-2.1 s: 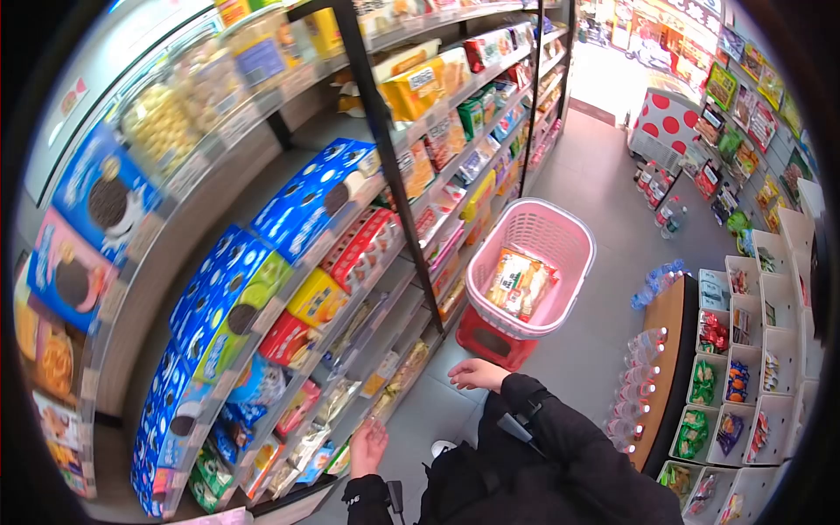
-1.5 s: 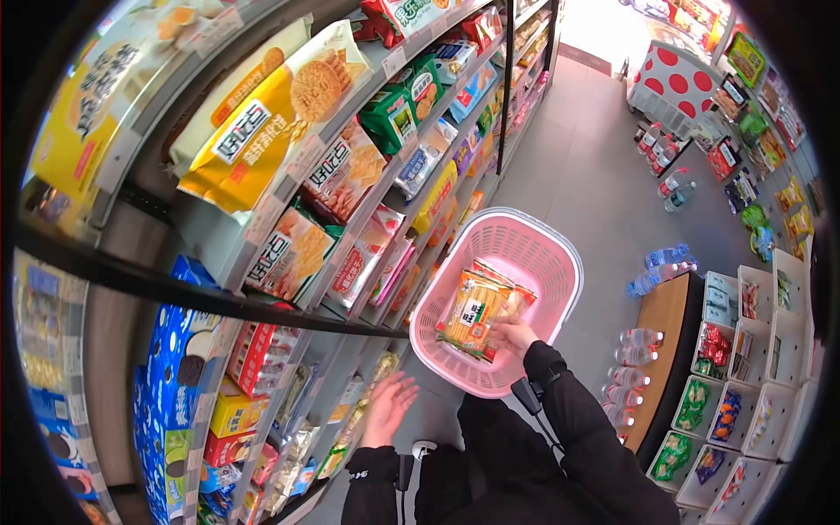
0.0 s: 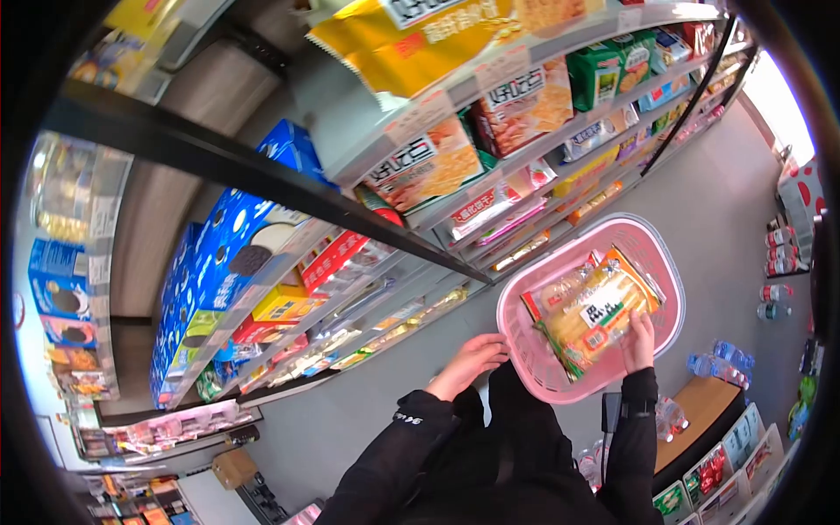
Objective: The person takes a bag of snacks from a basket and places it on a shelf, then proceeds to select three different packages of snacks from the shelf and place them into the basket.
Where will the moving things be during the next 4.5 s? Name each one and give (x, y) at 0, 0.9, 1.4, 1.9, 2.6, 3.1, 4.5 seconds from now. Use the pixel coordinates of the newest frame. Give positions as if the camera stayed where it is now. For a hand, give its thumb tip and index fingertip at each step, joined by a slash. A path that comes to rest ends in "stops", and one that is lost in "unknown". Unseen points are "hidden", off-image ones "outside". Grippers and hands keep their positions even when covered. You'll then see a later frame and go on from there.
yellow and green rice cracker bag: (598, 312) (373, 398) (363, 384) (372, 336) (367, 323) (375, 315) (375, 315)
left hand: (498, 346)/(505, 339) (363, 413)/(377, 404) (355, 396)/(368, 390) (359, 358)/(368, 348) (354, 339)/(351, 333) (367, 341)/(364, 332) (472, 334)/(479, 326)
right hand: (637, 311)/(631, 303) (403, 412)/(406, 413) (387, 405)/(390, 395) (404, 342)/(402, 335) (396, 309)/(389, 301) (395, 308)/(392, 297) (573, 328)/(583, 332)

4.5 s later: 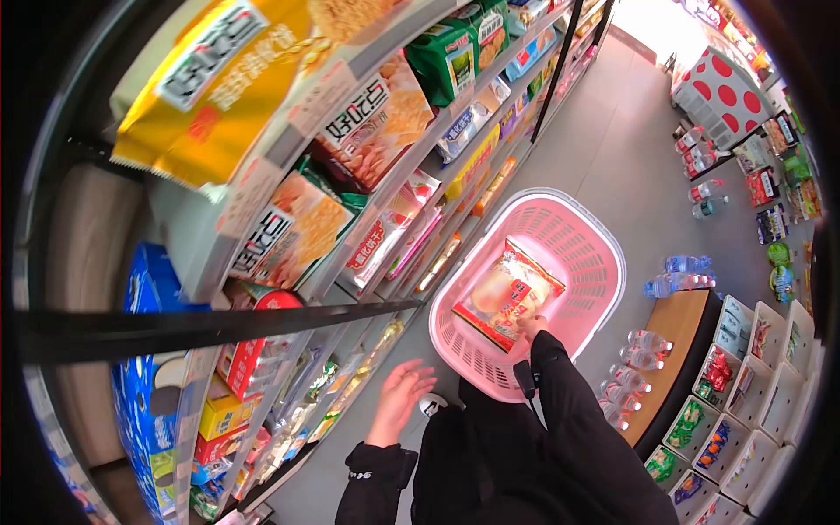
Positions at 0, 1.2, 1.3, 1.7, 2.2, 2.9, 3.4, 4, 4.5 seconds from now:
red and white rice cracker bag: (508, 294) (502, 341) (461, 384) (377, 466) (361, 434) (359, 370) (353, 344) (351, 340) (348, 337)
left hand: (415, 374)/(419, 363) (411, 410)/(422, 394) (399, 439)/(414, 417) (365, 498)/(368, 478) (353, 458)/(356, 445) (341, 402)/(345, 396) (338, 377)/(338, 374) (343, 389)/(339, 374) (352, 454)/(356, 443)
right hand: (516, 319)/(529, 318) (540, 357)/(536, 334) (502, 397)/(496, 364) (394, 459)/(392, 448) (407, 449)/(405, 444) (399, 364)/(398, 362) (380, 340)/(380, 341) (364, 336)/(372, 317) (417, 419)/(411, 409)

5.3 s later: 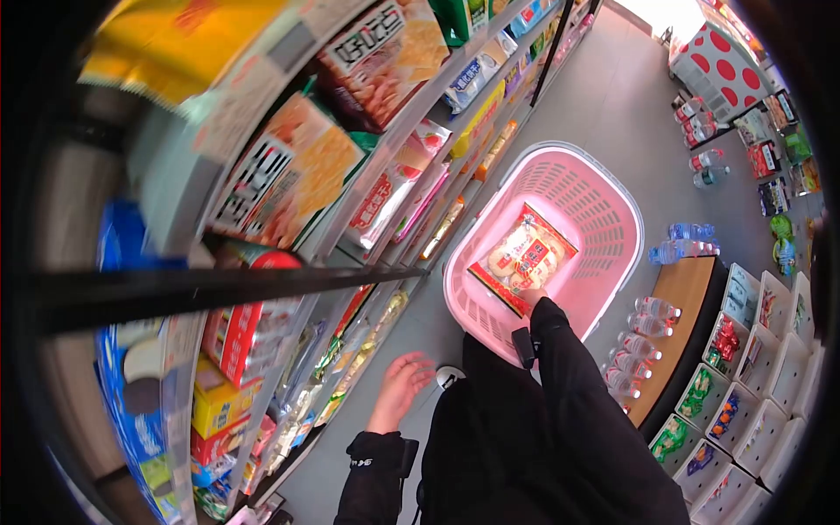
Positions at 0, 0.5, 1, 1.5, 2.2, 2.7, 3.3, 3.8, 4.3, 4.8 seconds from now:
red and white rice cracker bag: (524, 259) (522, 258) (525, 253) (522, 335) (380, 433) (351, 369) (349, 342) (344, 322) hidden hidden
left hand: (417, 366)/(422, 355) (415, 327)/(421, 317) (421, 356)/(426, 345) (406, 419)/(421, 406) (368, 455)/(369, 433) (344, 389)/(338, 373) (348, 383)/(347, 376) (338, 355)/(330, 346) (348, 346)/(339, 335) (345, 402)/(340, 382)
right hand: (517, 287)/(522, 283) (513, 299)/(520, 306) (527, 285)/(527, 282) (576, 373)/(566, 355) (432, 428)/(435, 421) (394, 352)/(396, 357) (395, 318)/(395, 318) (380, 298)/(378, 291) (373, 295)/(372, 284) (364, 360)/(359, 354)

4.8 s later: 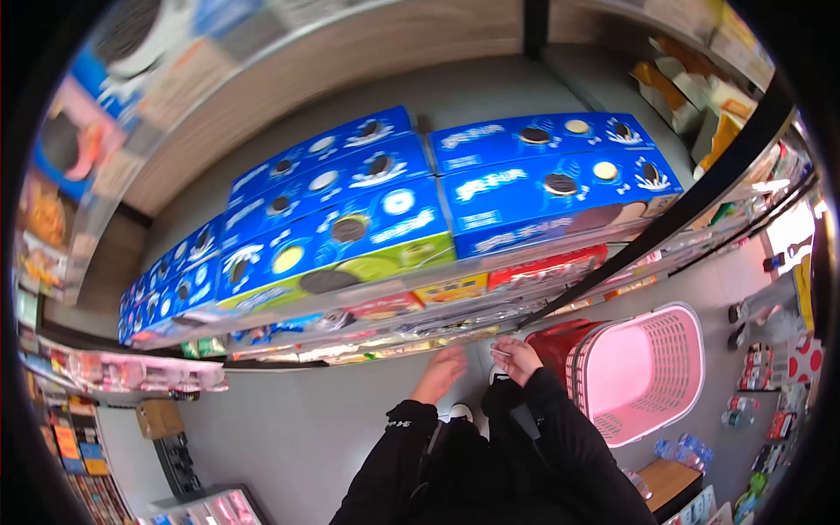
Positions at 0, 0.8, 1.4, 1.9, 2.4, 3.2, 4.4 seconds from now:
left hand: (458, 365)/(461, 347) (399, 413)/(403, 393) (436, 373)/(441, 355) (485, 353)/(488, 338) (469, 358)/(474, 346) (467, 385)/(468, 373) (385, 454)/(392, 446)
right hand: (503, 347)/(500, 340) (451, 394)/(447, 382) (511, 349)/(504, 338) (538, 339)/(530, 332) (532, 344)/(525, 334) (526, 372)/(522, 360) (435, 466)/(437, 455)

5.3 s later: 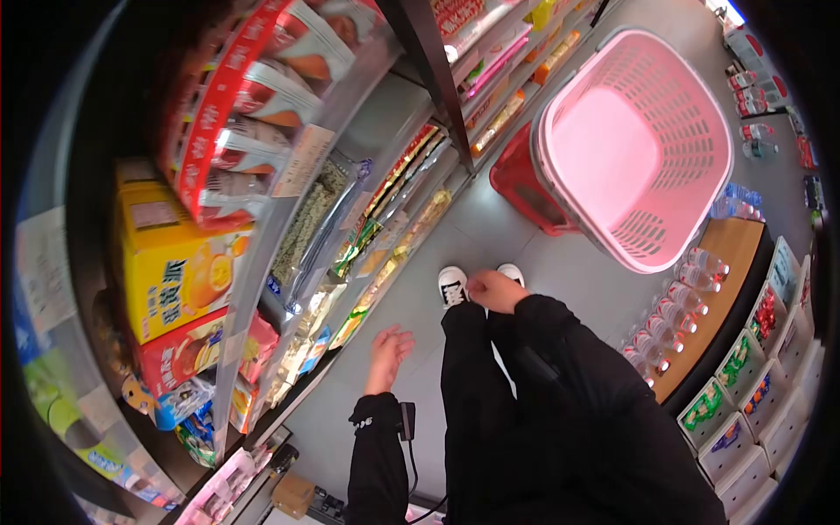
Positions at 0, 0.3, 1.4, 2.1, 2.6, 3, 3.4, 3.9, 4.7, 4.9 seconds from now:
white and green egg roll pack: hidden hidden (391, 272) (432, 328) (649, 194) (659, 143) (602, 152) (581, 157) (594, 146) (594, 146)
left hand: (398, 337)/(399, 326) (359, 302)/(357, 296) (378, 306)/(366, 298) (359, 358)/(354, 318) (579, 249)/(565, 192) (634, 159)/(636, 154) (591, 158)/(585, 160) (571, 170)/(561, 166) (475, 294)/(482, 275) (399, 367)/(406, 352)
right hand: (471, 294)/(468, 287) (426, 266)/(426, 248) (418, 267)/(419, 245) (511, 339)/(529, 289) (717, 181)/(694, 177) (690, 130)/(679, 126) (624, 131)/(624, 139) (604, 146)/(604, 136) (548, 264)/(541, 238) (454, 332)/(448, 311)

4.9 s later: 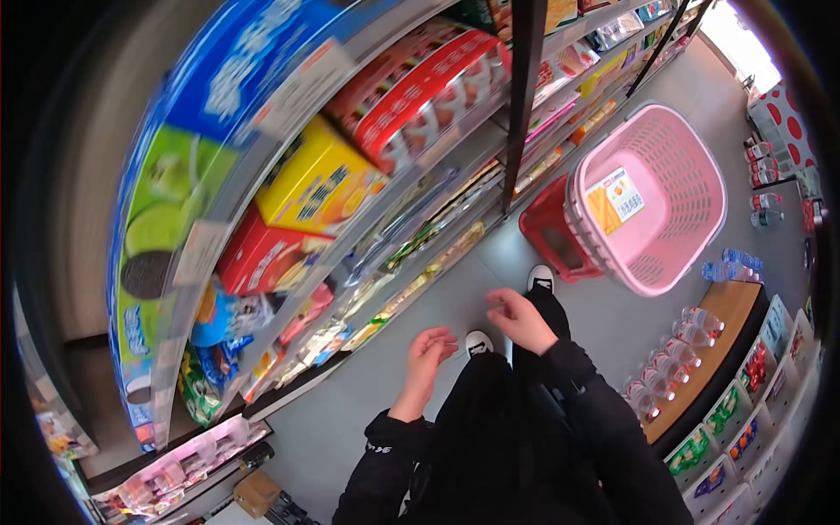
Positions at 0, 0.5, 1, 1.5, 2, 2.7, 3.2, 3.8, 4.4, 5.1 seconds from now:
white and green egg roll pack: hidden hidden hidden (427, 242) (415, 253) (450, 328) (508, 354) (671, 188) (617, 192) (634, 187)
left hand: (441, 341)/(448, 330) (385, 348)/(388, 339) (400, 301)/(397, 297) (384, 263)/(374, 264) (388, 263)/(386, 263) (430, 372)/(425, 356) (457, 395)/(445, 364) (647, 232)/(634, 213) (609, 215)/(606, 218) (586, 270)/(587, 255)
right hand: (494, 314)/(491, 298) (445, 320)/(445, 308) (455, 296)/(456, 287) (436, 236)/(446, 219) (436, 238)/(436, 229) (488, 332)/(492, 320) (571, 371)/(577, 353) (705, 214)/(706, 198) (645, 207)/(644, 197) (632, 263)/(631, 240)

